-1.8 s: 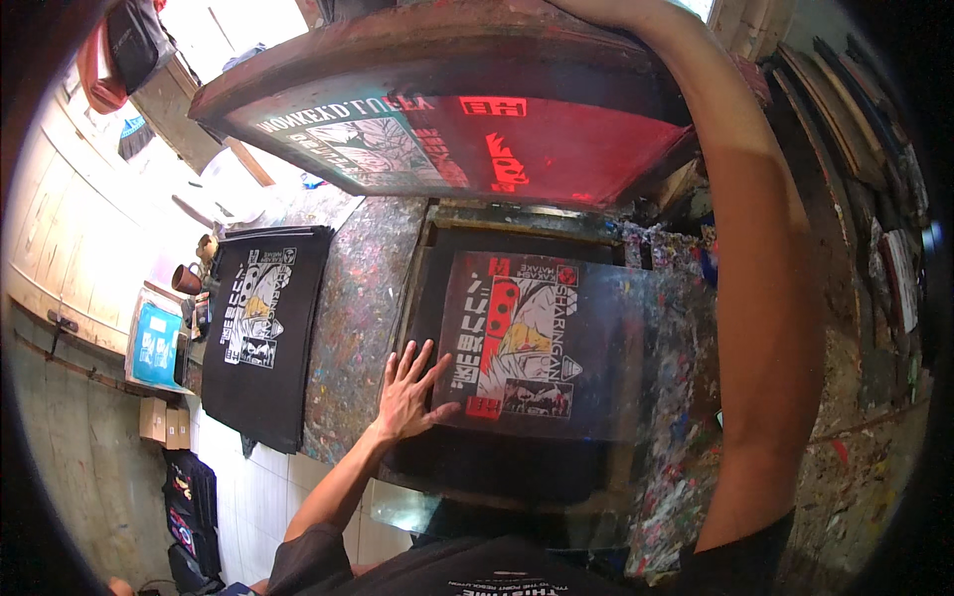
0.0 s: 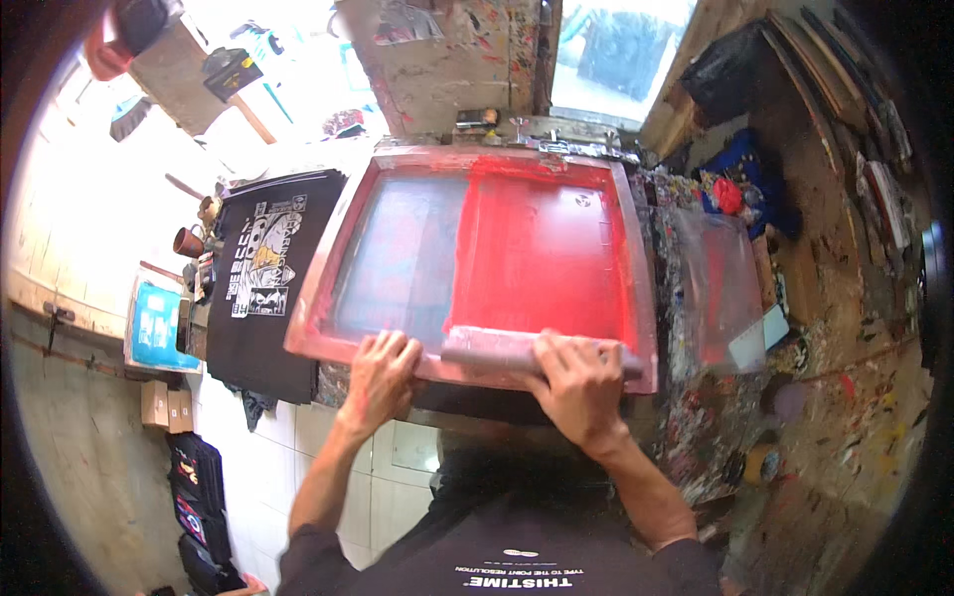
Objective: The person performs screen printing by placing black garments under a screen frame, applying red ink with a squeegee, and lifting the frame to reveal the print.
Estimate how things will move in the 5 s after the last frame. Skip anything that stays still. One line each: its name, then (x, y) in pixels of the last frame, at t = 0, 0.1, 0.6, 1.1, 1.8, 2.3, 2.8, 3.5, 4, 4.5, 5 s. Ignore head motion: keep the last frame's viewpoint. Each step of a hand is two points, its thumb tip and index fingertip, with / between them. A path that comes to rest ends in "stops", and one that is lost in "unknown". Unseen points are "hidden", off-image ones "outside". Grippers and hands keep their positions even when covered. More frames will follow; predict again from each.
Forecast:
wooden screen printing frame: (474, 265) (475, 269) (480, 269) (485, 267) (476, 274) (500, 261) (547, 89) (430, 76) (503, 68) stops
wooden-handled squeegee: (537, 355) (530, 370) (539, 341) (550, 207) (548, 239) (550, 345) (593, 26) (573, 8) outside outside outside
transparent alignment film: (718, 291) (718, 291) (718, 291) (718, 291) (718, 291) (718, 291) (718, 291) (718, 291) (705, 299) (603, 258) (599, 247)
black printed garment piece: hidden hidden hidden hidden hidden hidden (545, 293) (286, 300) (296, 276) stops
black printed garment piece: hidden hidden hidden hidden hidden hidden hidden (510, 294) (510, 294) (523, 298) (530, 305)
left hand: (411, 370)/(409, 351) (427, 391)/(422, 372) (433, 392)/(428, 368) (437, 391)/(428, 368) (428, 400)/(422, 374) (427, 381)/(413, 355) (466, 173)/(467, 166) (209, 350)/(199, 349) (688, 391)/(705, 356) (472, 347)/(463, 295) (474, 348)/(464, 297)
right hand: (522, 374)/(543, 344) (520, 401)/(527, 374) (519, 350)/(537, 341) (538, 214)/(542, 211) (538, 246)/(546, 237) (514, 356)/(550, 336) (536, 27)/(610, 47) outside outside/(582, 8) outside outside

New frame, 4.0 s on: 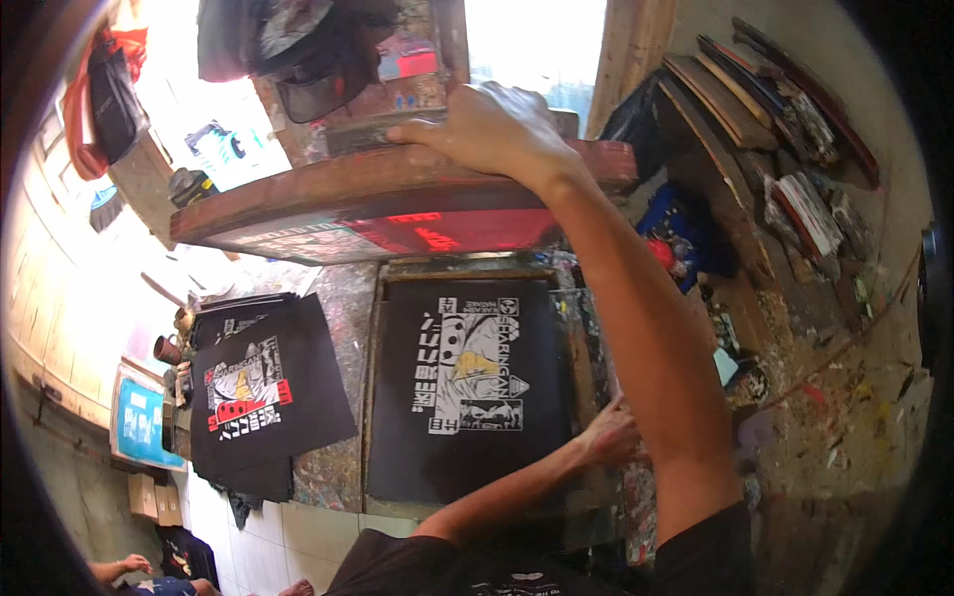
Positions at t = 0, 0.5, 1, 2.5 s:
wooden screen printing frame: (402, 212) (405, 195) (416, 193) (394, 213)
wooden-handled squeegee: (444, 131) (444, 101) (443, 94) hidden
transparent alignment film: (623, 380) (515, 373) stops
black printed garment piece: (470, 387) (481, 392) stops
left hand: (642, 457)/(656, 421) (430, 443)/(417, 398) (431, 443)/(418, 399) (424, 451)/(416, 401)
right hand: (397, 137)/(470, 133) (400, 112)/(451, 98) (402, 103)/(430, 68) (424, 73)/(434, 68)

